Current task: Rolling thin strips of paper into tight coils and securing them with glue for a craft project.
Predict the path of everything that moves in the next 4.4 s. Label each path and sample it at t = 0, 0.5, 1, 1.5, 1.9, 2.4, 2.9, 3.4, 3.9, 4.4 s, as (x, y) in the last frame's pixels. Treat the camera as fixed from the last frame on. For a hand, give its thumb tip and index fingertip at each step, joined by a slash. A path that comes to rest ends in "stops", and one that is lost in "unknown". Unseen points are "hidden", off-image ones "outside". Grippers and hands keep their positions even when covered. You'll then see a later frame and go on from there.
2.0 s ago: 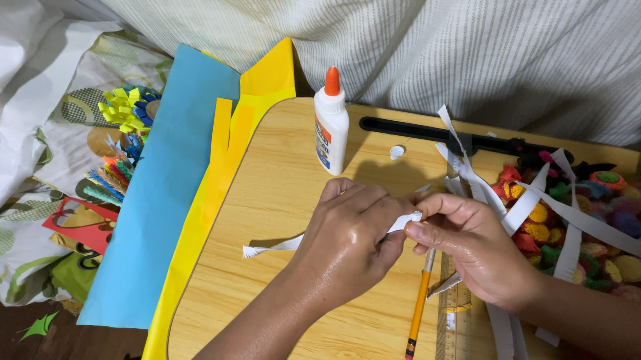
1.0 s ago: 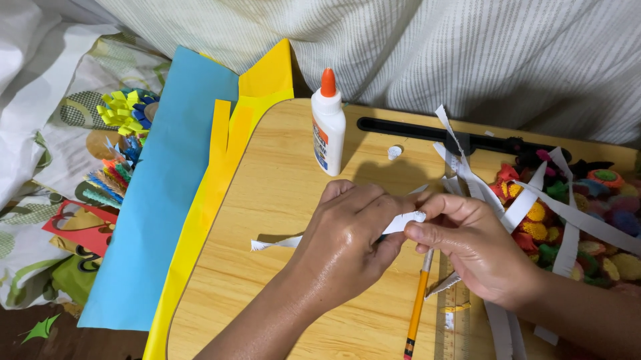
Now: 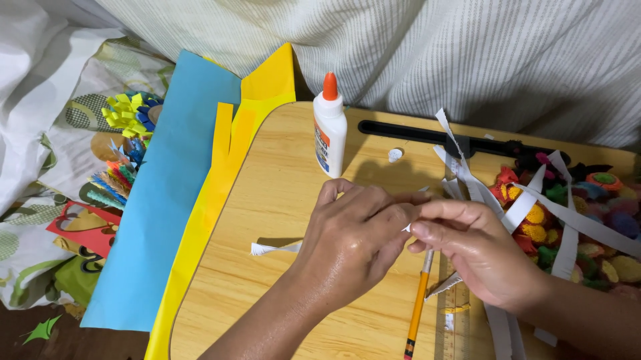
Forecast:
white paper strip: (407, 228) (403, 228) (401, 217) (398, 221) (396, 225) (401, 221) (397, 218) (397, 219) (399, 223) (408, 225)
left hand: (411, 223)/(417, 214) (416, 229)/(413, 220) (397, 223)/(397, 188) (396, 229)/(402, 199) (400, 239)/(412, 216) (404, 228)/(416, 209) (398, 232)/(407, 207) (400, 228)/(407, 203) (393, 237)/(407, 211) (403, 235)/(416, 215)
right hand: (418, 230)/(401, 219) (414, 230)/(400, 226) (418, 223)/(401, 213) (414, 228)/(409, 224) (411, 232)/(411, 228) (415, 227)/(403, 221) (416, 227)/(402, 215) (417, 228)/(408, 217) (414, 232)/(411, 222) (409, 233)/(411, 229)

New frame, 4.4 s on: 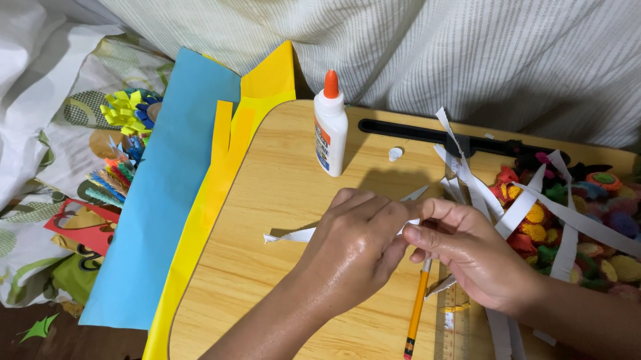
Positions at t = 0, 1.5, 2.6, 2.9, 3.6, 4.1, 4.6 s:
white paper strip: (409, 224) (402, 218) (419, 245) (419, 243) (420, 246) (418, 245) hidden
left hand: (404, 234)/(417, 214) (403, 224)/(409, 212) (412, 231)/(420, 236) (416, 235)/(419, 229) (418, 246)/(421, 237) (417, 239)/(407, 233) (419, 240)/(406, 234)
right hand: (409, 232)/(411, 228) (420, 224)/(407, 215) (415, 248)/(419, 236) (419, 242)/(420, 233) (417, 246)/(416, 217) (410, 245)/(406, 230) (405, 245)/(406, 224)

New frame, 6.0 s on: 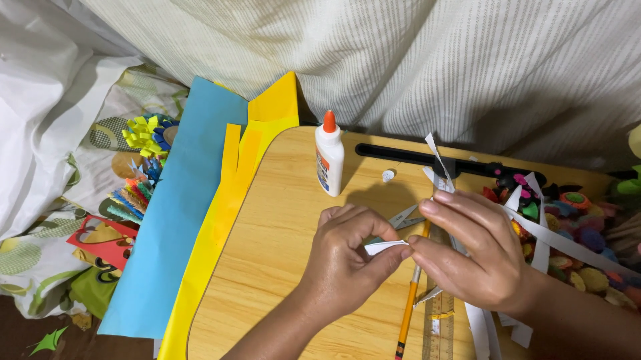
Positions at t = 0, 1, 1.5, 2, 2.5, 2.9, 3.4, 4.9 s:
white paper strip: (391, 245) (397, 252) (409, 259) (397, 255) (385, 247) (386, 245) (406, 249) (397, 240)
left hand: (413, 249)/(394, 248) (409, 253)/(402, 256) (411, 257)/(402, 262) (412, 269)/(414, 261) (414, 254)/(399, 254) (414, 251)/(401, 250) (403, 245)/(396, 247) (410, 243)/(400, 242)
right hand: (409, 243)/(411, 237) (409, 253)/(418, 247) (411, 268)/(416, 251) (411, 282)/(414, 261) (404, 262)/(409, 244) (400, 253)/(402, 240) (404, 249)/(407, 236) (406, 246)/(409, 230)

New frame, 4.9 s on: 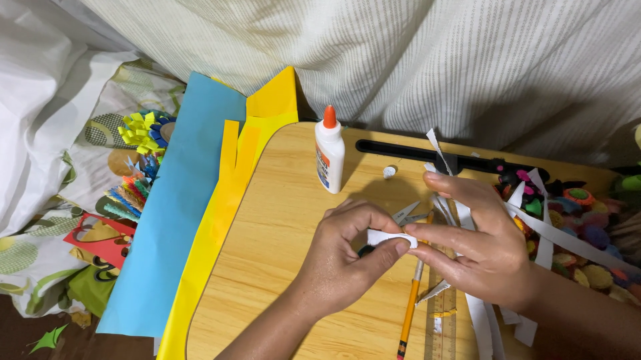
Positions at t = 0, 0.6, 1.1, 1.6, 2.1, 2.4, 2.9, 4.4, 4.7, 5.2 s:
white paper strip: (399, 238) (414, 261) (396, 243) (399, 239) (412, 252) (416, 261) (384, 242) (402, 248) (384, 248) (411, 246)
left hand: (412, 241)/(402, 240) (413, 258)/(417, 247) (413, 254)/(408, 243) (415, 245)/(406, 240) (411, 242)/(402, 249) (411, 260)/(421, 252) (418, 253)/(403, 248) (411, 257)/(412, 246) (421, 257)/(405, 250) (414, 243)/(398, 247)
right hand: (408, 244)/(411, 228) (411, 277)/(410, 246) (402, 261)/(413, 234) (413, 243)/(414, 230) (411, 255)/(412, 235) (411, 270)/(412, 244) (404, 258)/(412, 240) (406, 275)/(413, 234) (404, 254)/(409, 241) (410, 241)/(409, 233)

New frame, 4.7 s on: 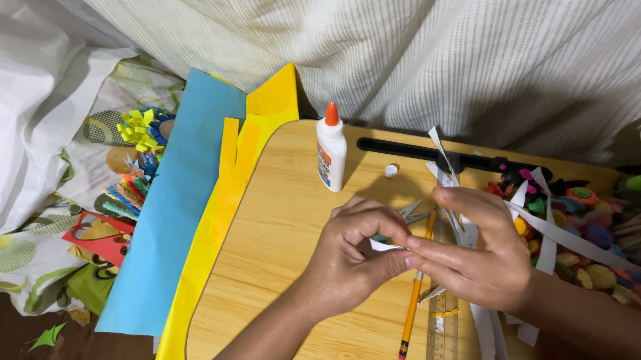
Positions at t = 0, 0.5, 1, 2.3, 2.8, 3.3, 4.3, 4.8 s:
white paper strip: (386, 246) (412, 244) (418, 258) (420, 260) (398, 247) (400, 241) (398, 244) (392, 244)
left hand: (423, 255)/(407, 248) (415, 241)/(400, 245) (419, 256)/(414, 243) (430, 262)/(421, 255) (426, 252)/(410, 243) (412, 244)/(401, 247) (418, 255)/(414, 243) (426, 255)/(409, 247)
right hand: (406, 252)/(410, 239) (411, 239)/(410, 230) (413, 266)/(417, 241) (418, 249)/(428, 247) (406, 244)/(417, 233) (413, 239)/(415, 230) (404, 264)/(418, 239) (409, 247)/(412, 241)

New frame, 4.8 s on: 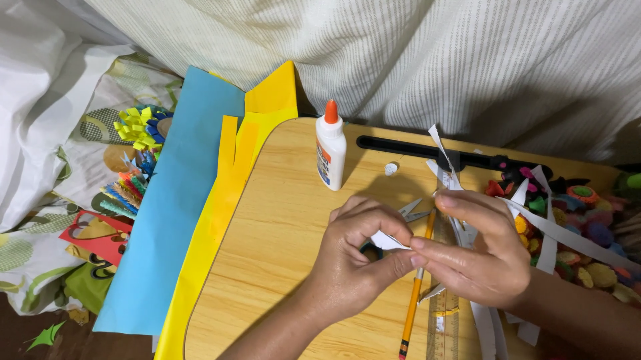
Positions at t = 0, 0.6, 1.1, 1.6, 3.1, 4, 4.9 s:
white paper strip: (393, 243) (413, 241) (408, 255) (389, 245) (415, 255) (411, 242) (412, 251)
left hand: (428, 255)/(411, 247) (415, 241)/(402, 241) (417, 260)/(430, 251) (421, 257)/(414, 247) (416, 256)/(422, 248) (414, 243)/(399, 241) (419, 259)/(419, 245)
right hand: (410, 247)/(414, 241) (411, 235)/(414, 227) (414, 270)/(420, 248) (407, 257)/(417, 242) (409, 264)/(419, 234) (413, 239)/(414, 229) (403, 261)/(417, 238)

